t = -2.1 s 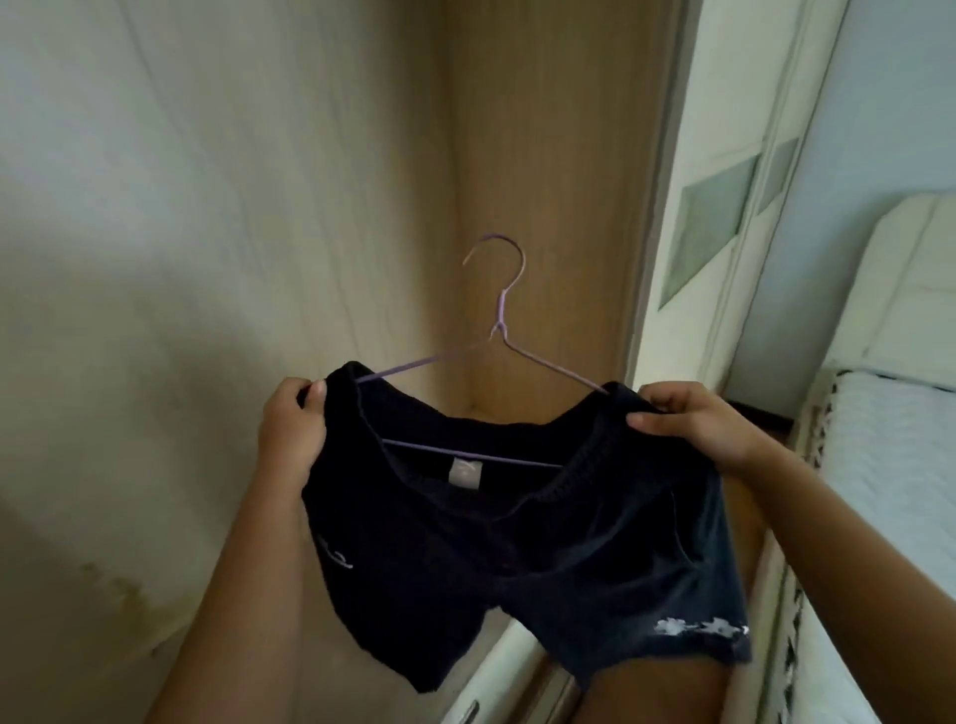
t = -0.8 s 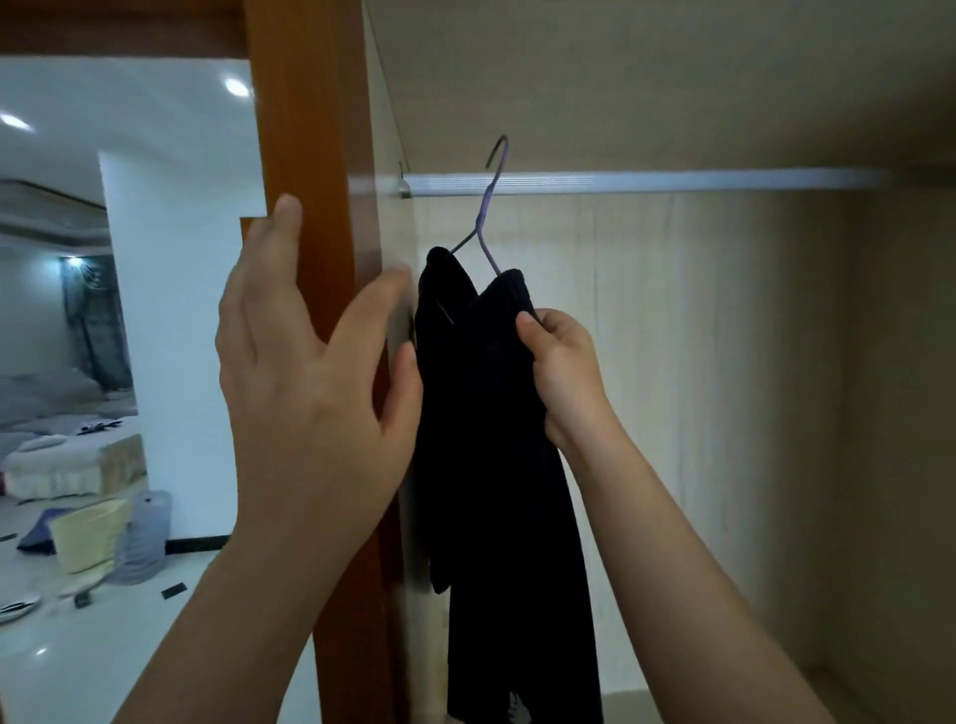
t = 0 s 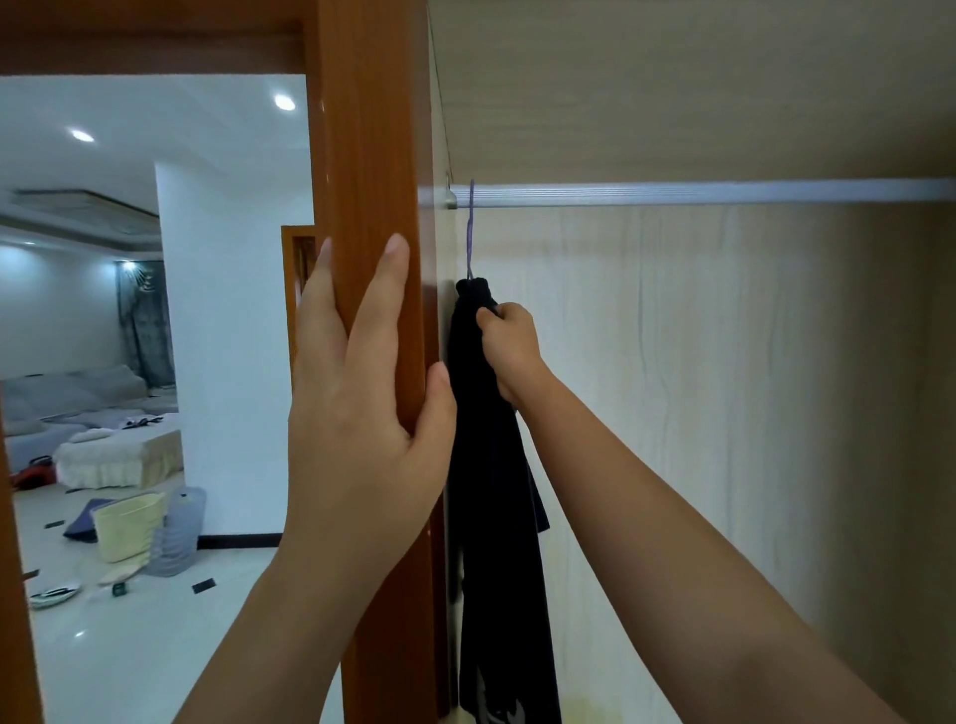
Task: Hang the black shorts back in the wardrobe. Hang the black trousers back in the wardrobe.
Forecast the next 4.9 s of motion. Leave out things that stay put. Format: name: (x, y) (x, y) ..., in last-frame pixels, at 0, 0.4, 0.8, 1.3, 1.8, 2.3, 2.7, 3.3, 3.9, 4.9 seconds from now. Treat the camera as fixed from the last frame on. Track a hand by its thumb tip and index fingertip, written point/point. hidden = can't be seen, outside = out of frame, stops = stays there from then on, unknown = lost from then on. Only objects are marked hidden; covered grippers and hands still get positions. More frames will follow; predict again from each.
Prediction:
black printed shorts on a purple hanger: (497, 500) (495, 518) (491, 545) (512, 638) hidden hidden hidden hidden hidden hidden
left hand: (448, 358)/(402, 226) (448, 353)/(374, 236) (416, 542)/(347, 450) outside unknown
right hand: (484, 317)/(486, 329) (456, 374)/(466, 363) (483, 580)/(490, 553) outside outside unknown

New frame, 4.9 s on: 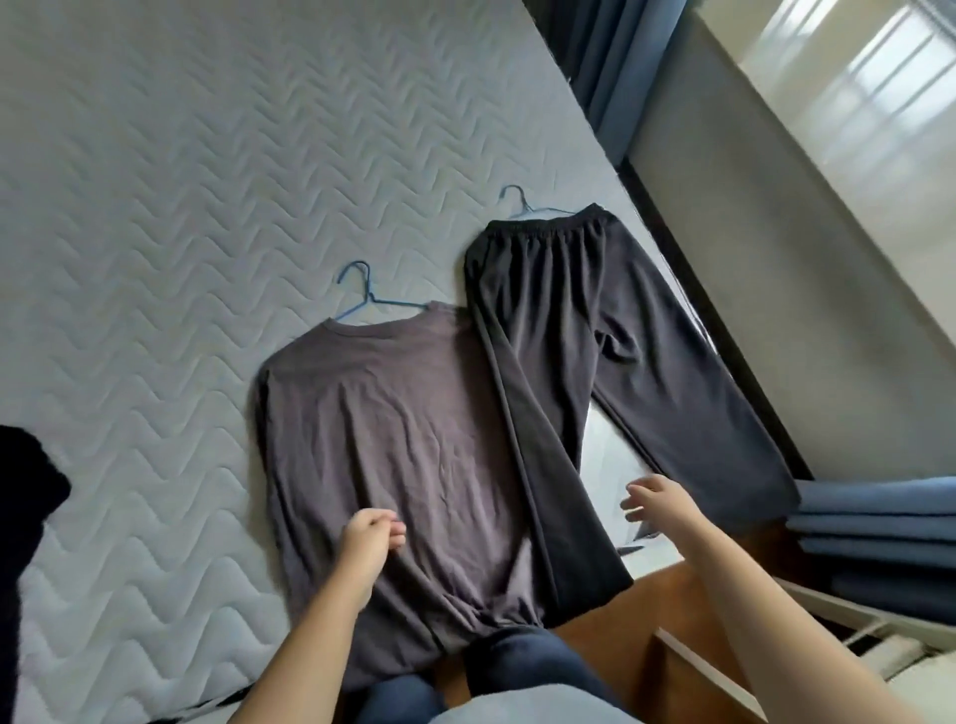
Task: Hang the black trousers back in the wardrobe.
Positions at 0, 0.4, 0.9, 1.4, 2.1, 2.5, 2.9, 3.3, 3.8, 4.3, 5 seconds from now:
black trousers on a blue hanger: (590, 336) (590, 336) (590, 336) (590, 336) (590, 336) (590, 336) (567, 314) (570, 305) (637, 363) (685, 456) (746, 609)
left hand: (382, 520)/(398, 517) (442, 553)/(457, 559) (417, 700)/(426, 699) (666, 595)/(688, 605) (545, 381)/(551, 377) (493, 274)/(483, 274) (475, 253)/(463, 253) (476, 245)/(476, 254) (569, 317)/(571, 317) (615, 435)/(618, 445) outside/(584, 714)
right hand: (633, 489)/(625, 493) (707, 575)/(698, 581) outside (892, 554)/(878, 559) (762, 374)/(757, 378) (652, 255)/(648, 260) (609, 217)/(610, 217) (623, 220)/(617, 226) (729, 316)/(722, 320) (805, 427)/(801, 431) (883, 477)/(860, 480)

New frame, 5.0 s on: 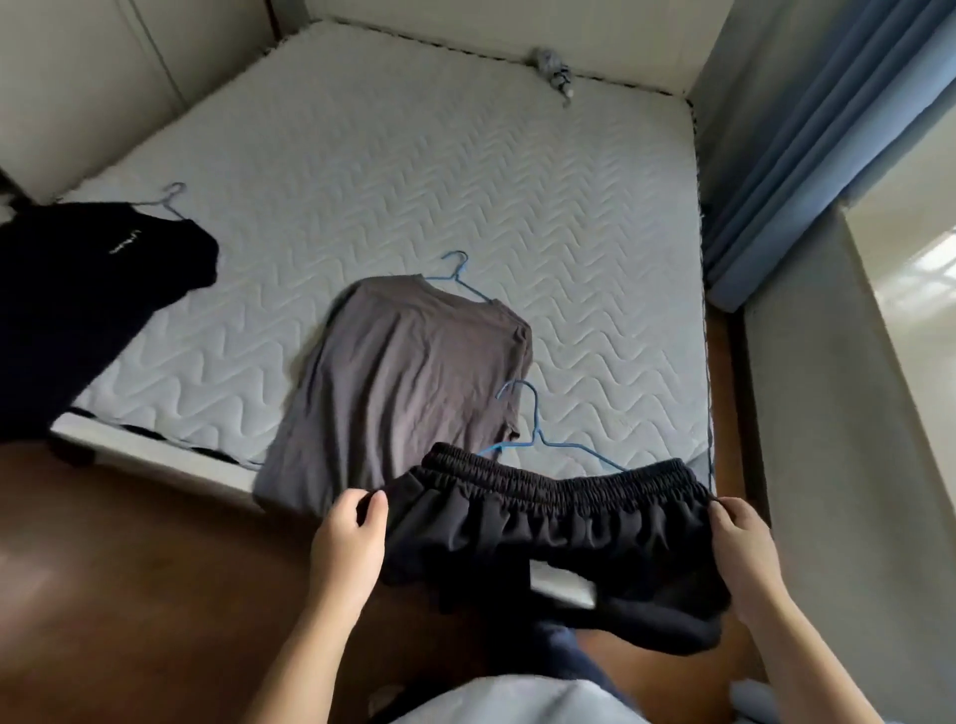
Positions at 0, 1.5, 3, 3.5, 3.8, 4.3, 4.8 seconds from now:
black trousers on a blue hanger: (545, 545) outside outside outside outside outside outside
right hand: (713, 504)/(698, 505) outside outside outside outside outside outside

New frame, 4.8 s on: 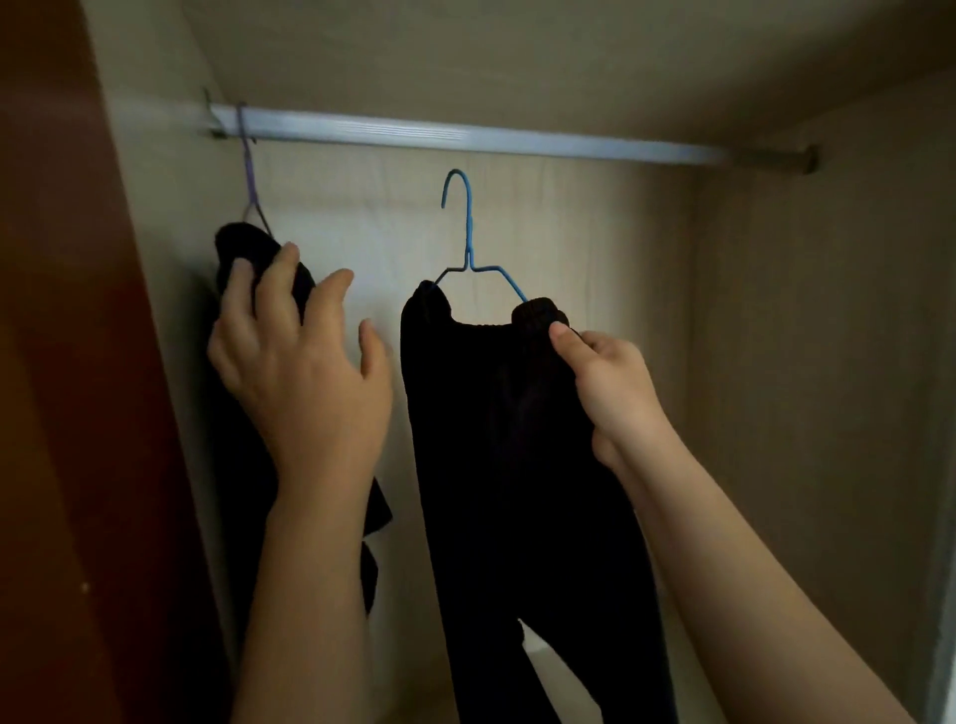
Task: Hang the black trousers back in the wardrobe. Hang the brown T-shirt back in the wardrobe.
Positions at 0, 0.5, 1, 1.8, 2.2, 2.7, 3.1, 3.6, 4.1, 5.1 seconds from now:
black trousers on a blue hanger: (523, 522) (390, 451) (367, 458) (420, 463) (471, 463) outside stops
left hand: (361, 325)/(339, 280) (298, 329)/(228, 250) (268, 342)/(237, 267) (346, 494)/(317, 441) (386, 584)/(366, 521) outside outside unknown
right hand: (547, 324)/(537, 363) (407, 221)/(408, 257) (366, 227)/(363, 256) (458, 450)/(461, 453) (543, 512)/(545, 528) outside unknown

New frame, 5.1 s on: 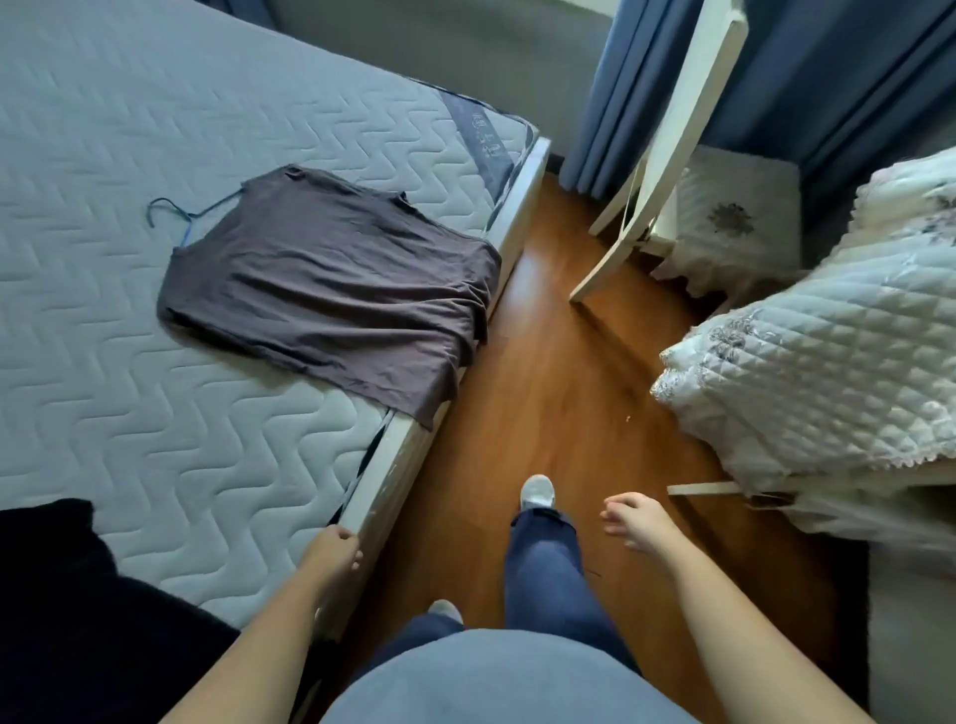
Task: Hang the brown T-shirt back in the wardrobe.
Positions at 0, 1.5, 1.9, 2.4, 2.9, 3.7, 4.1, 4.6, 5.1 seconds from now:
brown T-shirt on a blue hanger: (336, 284) (336, 284) (306, 285) (358, 299) (380, 279) (390, 317) (451, 522) outside outside
left hand: (350, 544)/(360, 550) (180, 304)/(171, 314) (155, 311)/(158, 321) (203, 336)/(215, 339) (243, 342)/(246, 358) (392, 485)/(392, 494) outside outside unknown
right hand: (610, 506)/(602, 506) (310, 176)/(314, 173) (290, 173)/(296, 167) (351, 193)/(356, 199) (361, 157)/(355, 154) (302, 232)/(318, 220) (309, 426)/(324, 409) outside outside

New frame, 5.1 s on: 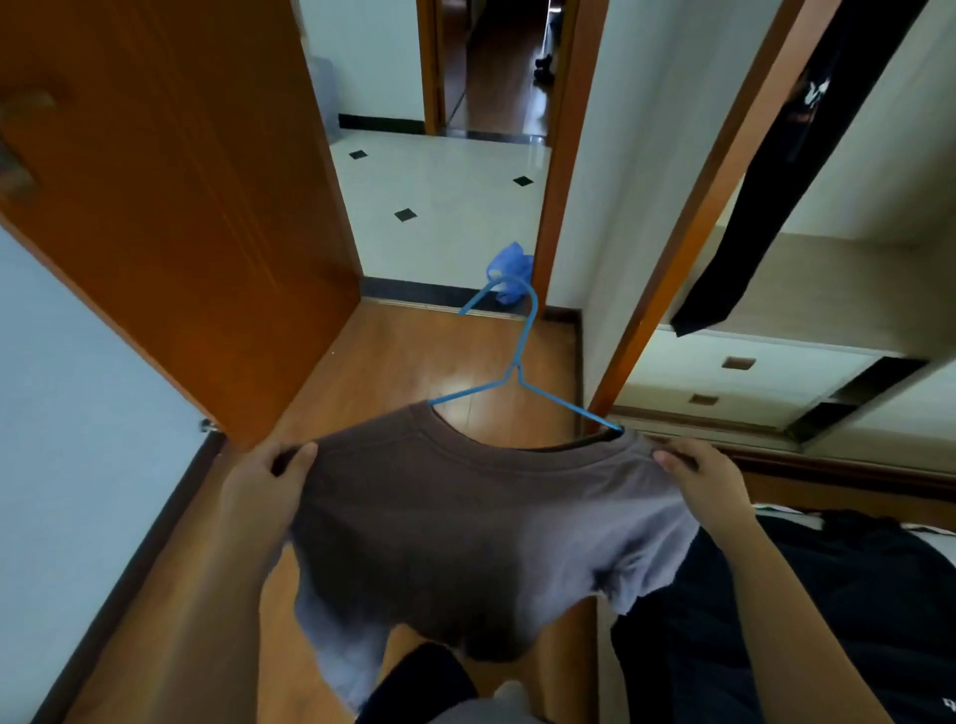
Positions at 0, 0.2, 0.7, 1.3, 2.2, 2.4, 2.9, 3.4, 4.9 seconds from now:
brown T-shirt on a blue hanger: (478, 537) (501, 438) (581, 301) (785, 336) outside outside outside outside outside
left hand: (309, 442)/(316, 449) (360, 354)/(363, 360) (505, 239)/(506, 249) (737, 255)/(730, 261) (932, 157)/(922, 163) (941, 119)/(928, 124) outside outside outside
right hand: (653, 451)/(652, 450) (650, 366)/(649, 368) (729, 311)/(729, 317) (947, 432)/(946, 439) outside outside outside outside outside

